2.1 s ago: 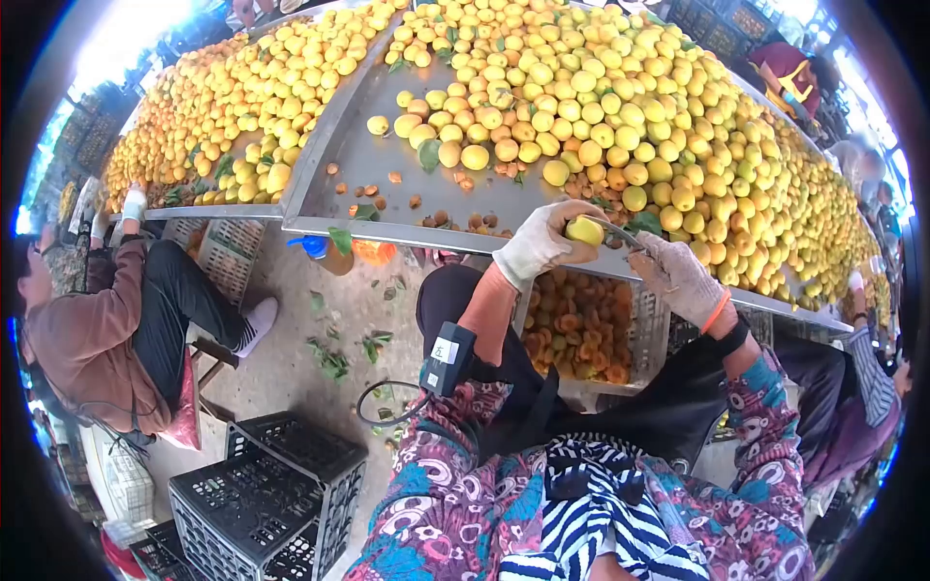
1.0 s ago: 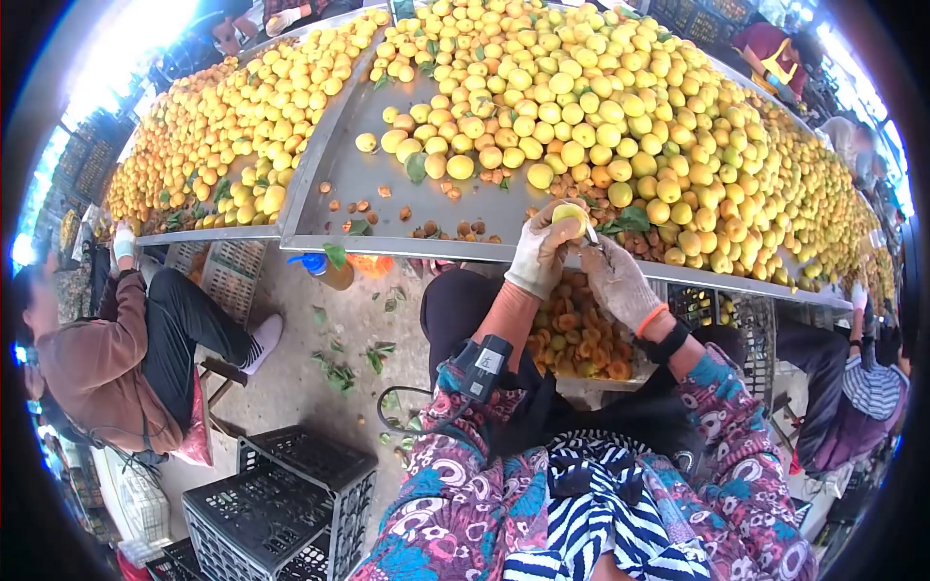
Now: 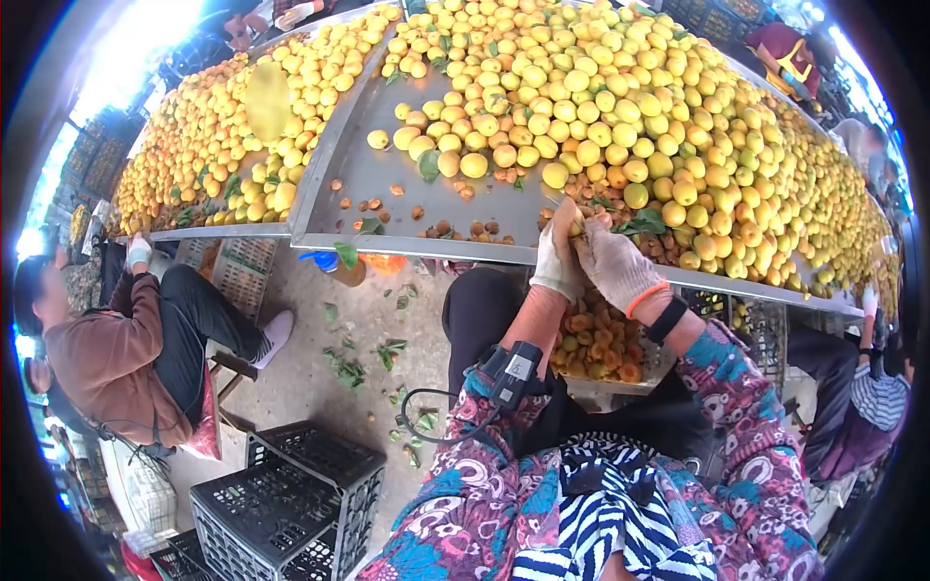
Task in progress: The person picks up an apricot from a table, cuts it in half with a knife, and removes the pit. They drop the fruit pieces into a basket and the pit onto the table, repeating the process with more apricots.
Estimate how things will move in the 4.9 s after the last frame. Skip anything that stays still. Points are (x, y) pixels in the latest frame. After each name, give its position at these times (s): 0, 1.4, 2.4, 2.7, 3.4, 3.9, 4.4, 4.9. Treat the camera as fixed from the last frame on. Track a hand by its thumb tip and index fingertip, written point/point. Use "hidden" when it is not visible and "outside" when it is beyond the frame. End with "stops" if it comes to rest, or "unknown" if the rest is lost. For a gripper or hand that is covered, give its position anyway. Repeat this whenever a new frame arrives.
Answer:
curved knife with red handle: (589, 241) (595, 219) (701, 166) (682, 140) (608, 173) (599, 147) (616, 141) (617, 107)
yellow apricot: (575, 225) (567, 218) (582, 230) (577, 230) (580, 244) (585, 239) (586, 237) (585, 217)
left hand: (574, 206)/(592, 209) (559, 206)/(570, 206) (561, 204)/(593, 210) (563, 208)/(581, 210) (596, 234)/(586, 210) (572, 202)/(587, 204) (587, 210)/(591, 211) (574, 188)/(578, 197)
right hand: (584, 242)/(593, 235) (591, 231)/(575, 224) (693, 160)/(669, 173) (678, 131)/(643, 131) (583, 178)/(577, 161) (578, 164)/(567, 154) (611, 134)/(596, 144) (619, 104)/(598, 117)

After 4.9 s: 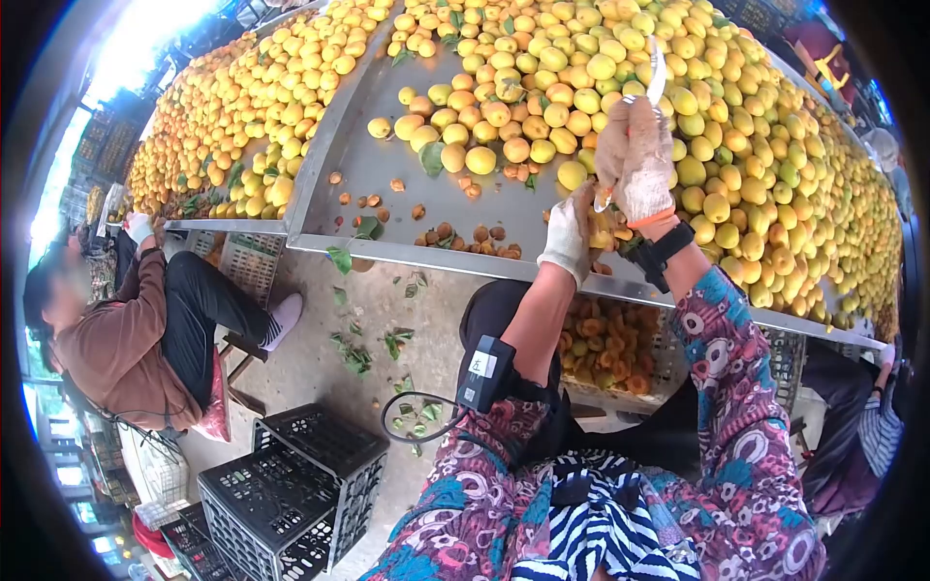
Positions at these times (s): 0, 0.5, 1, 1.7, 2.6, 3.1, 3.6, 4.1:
curved knife with red handle: (647, 110) (619, 124) (613, 118) (612, 196) (717, 243) (738, 262) stops
yellow apricot: (602, 229) (595, 231) (588, 223) (579, 209) (673, 357) hidden hidden hidden
orange-yellow apricot: (611, 152) (611, 152) (611, 152) (611, 152) (611, 152) (611, 152) (611, 152) (623, 166)
left hand: (590, 196)/(596, 205) (586, 196)/(595, 206) (564, 188)/(588, 201) (553, 182)/(577, 188) (675, 318)/(675, 306) (601, 216)/(594, 199) (598, 189)/(589, 180) (629, 180)/(623, 150)
right hand: (649, 107)/(623, 121) (621, 116)/(600, 129) (616, 110)/(596, 124) (589, 212)/(605, 203) (703, 242)/(698, 249) (726, 259)/(718, 260) (737, 262)/(722, 265) (737, 258)/(718, 261)

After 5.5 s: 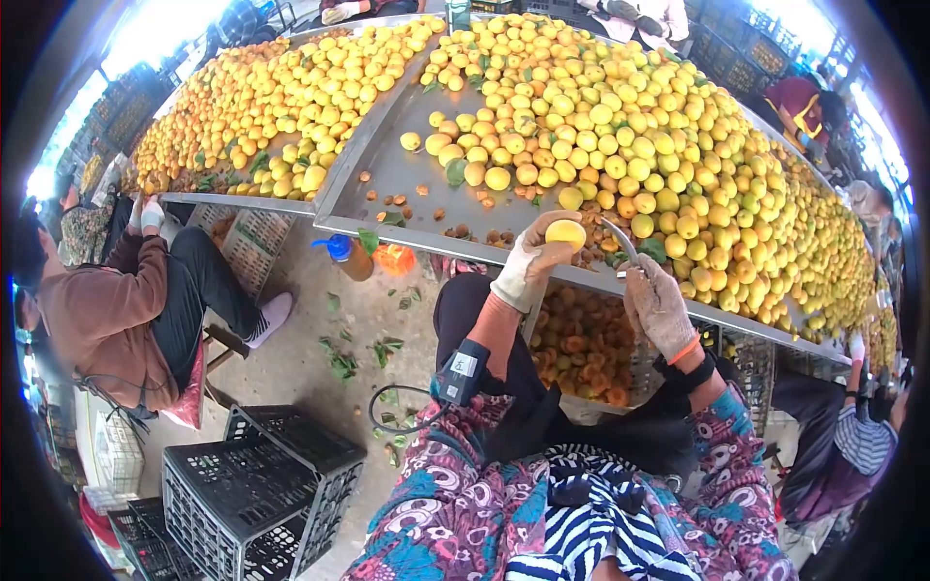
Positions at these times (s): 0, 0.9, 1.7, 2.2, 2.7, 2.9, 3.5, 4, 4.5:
curved knife with red handle: (635, 266) (621, 273) (614, 286) (596, 258) (586, 259) (584, 256) (579, 247) (604, 231) (670, 242)
orange-yellow apricot: (565, 234) (567, 260) (580, 260) (575, 240) (575, 245) (574, 243) (562, 244) (587, 244) (598, 248)
left hand: (571, 253)/(574, 219) (575, 283)/(585, 249) (584, 274)/(594, 254) (573, 243)/(582, 229) (583, 274)/(578, 233) (567, 228)/(576, 231) (550, 232)/(568, 237) (579, 234)/(596, 241) (594, 238)/(610, 227)
right hand: (629, 273)/(622, 276) (617, 286)/(625, 283) (604, 298)/(598, 294) (583, 263)/(579, 254) (585, 268)/(595, 251) (582, 264)/(588, 255) (571, 253)/(562, 255) (586, 244)/(590, 229) (652, 237)/(650, 242)

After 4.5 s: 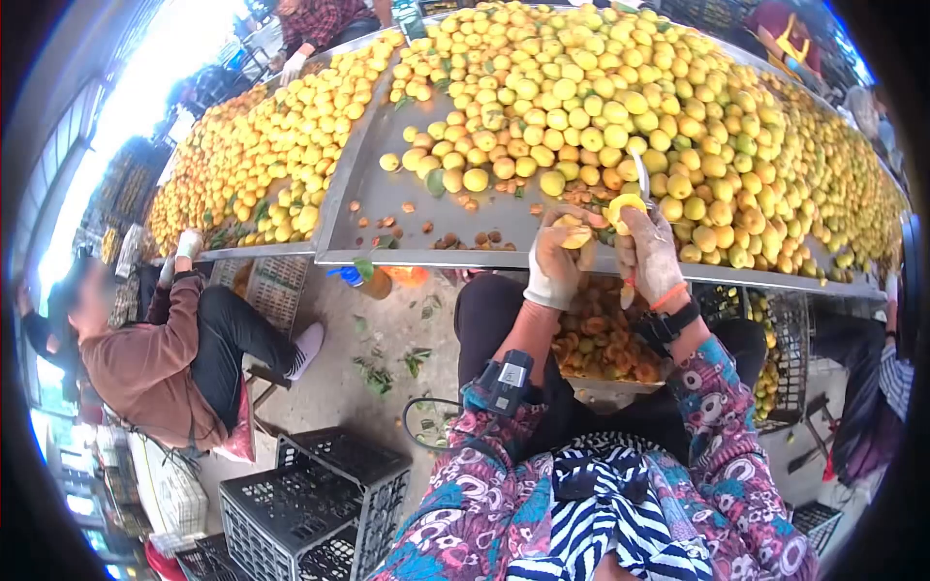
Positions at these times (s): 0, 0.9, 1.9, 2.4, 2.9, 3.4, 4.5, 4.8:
curved knife with red handle: (647, 211) (632, 138) (611, 136) (598, 133) (605, 195) (670, 217) (633, 225) (619, 229)
orange-yellow apricot: (573, 232) (583, 236) (585, 239) (539, 195) (546, 204) (651, 330) hidden hidden
yellow apricot: (552, 183) (552, 183) (552, 183) (552, 183) (552, 183) (552, 183) (597, 226) (586, 231)
left hand: (561, 226)/(580, 209) (567, 206)/(582, 211) (575, 196)/(591, 206) (517, 171)/(534, 175) (529, 182)/(550, 189) (608, 219)/(607, 215) (607, 242)/(592, 208) (570, 229)/(585, 209)
right hand: (625, 211)/(626, 216) (623, 141)/(611, 132) (609, 135)/(593, 148) (588, 135)/(580, 140) (593, 203)/(604, 199) (657, 224)/(656, 224) (626, 229)/(619, 235) (599, 233)/(601, 229)

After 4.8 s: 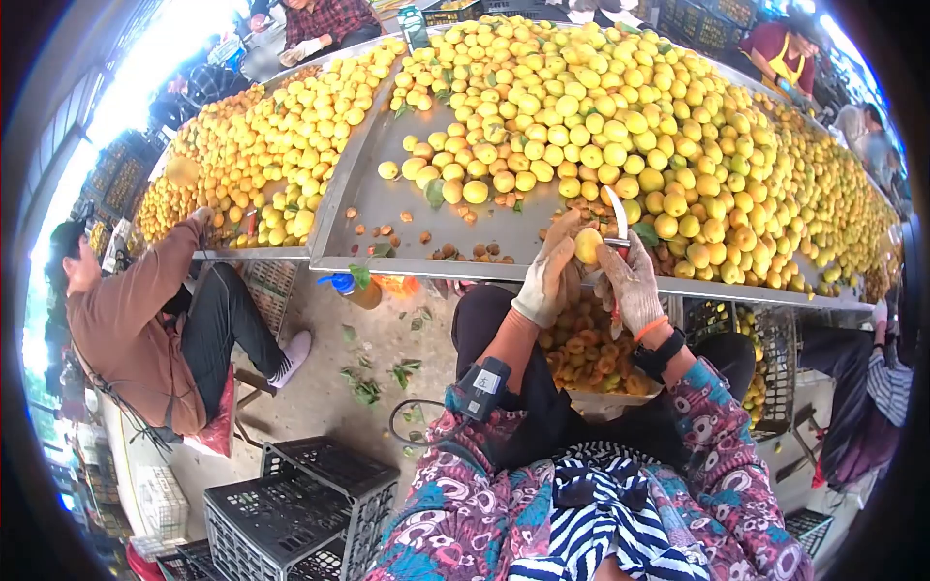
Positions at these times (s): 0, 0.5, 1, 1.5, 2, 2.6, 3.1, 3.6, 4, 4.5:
curved knife with red handle: (620, 244) (605, 252) (593, 259) (605, 266) (576, 254) (583, 232) (572, 250) (578, 247) (569, 248) (556, 249)
yellow apricot: (589, 245) (542, 235) (545, 244) (560, 249) (560, 237) (564, 224) (541, 229) (555, 232) (558, 233) (547, 238)
left hand: (574, 243)/(587, 224) (548, 248)/(542, 212) (552, 257)/(551, 218) (565, 258)/(563, 221) (546, 233)/(566, 222) (546, 222)/(569, 219) (530, 221)/(562, 218) (530, 217)/(569, 220) (537, 215)/(565, 224) (536, 224)/(558, 234)
right hand: (601, 247)/(602, 244) (606, 250)/(602, 251) (594, 273)/(601, 267) (599, 279)/(603, 275) (572, 265)/(575, 248) (571, 242)/(576, 245) (561, 258)/(560, 248) (568, 249)/(572, 238) (565, 251)/(570, 243) (559, 263)/(549, 276)

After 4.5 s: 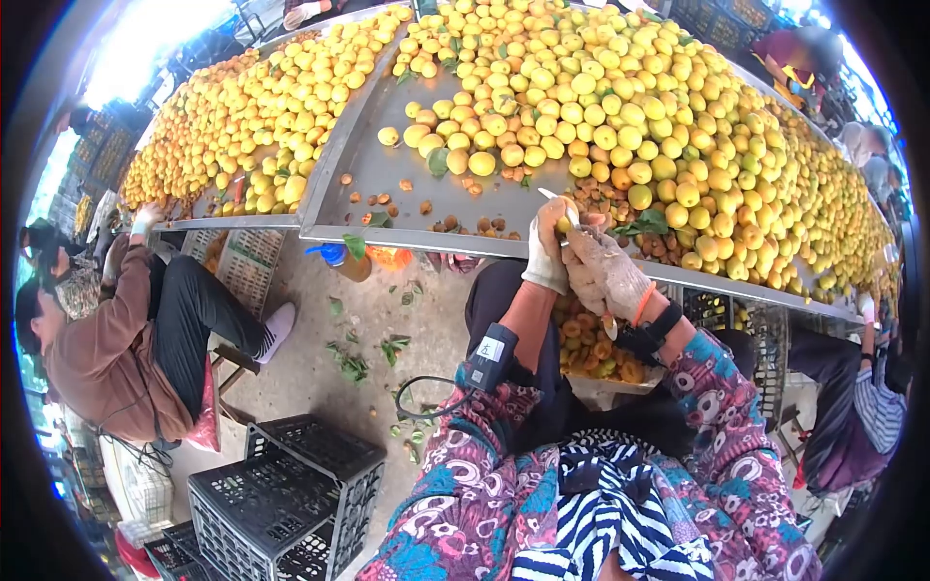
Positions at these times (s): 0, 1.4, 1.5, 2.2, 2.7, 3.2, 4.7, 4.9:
curved knife with red handle: (577, 229) (594, 235) (639, 200) (596, 203) (599, 203) (605, 201) (615, 222) (604, 220)
yellow apricot: (565, 218) (560, 215) (555, 213) (570, 217) (572, 212) (580, 211) (597, 227) (590, 227)
left hand: (555, 202)/(575, 215) (550, 198)/(562, 202) (546, 199)/(561, 207) (565, 206)/(579, 202) (574, 210)/(575, 201) (580, 227)/(572, 199) (595, 219)/(599, 206) (591, 210)/(592, 207)
right hand: (580, 245)/(566, 257) (591, 237)/(583, 246) (632, 215)/(619, 224) (575, 213)/(580, 197) (580, 209)/(586, 206) (579, 210)/(589, 202) (606, 236)/(609, 204) (598, 232)/(602, 205)

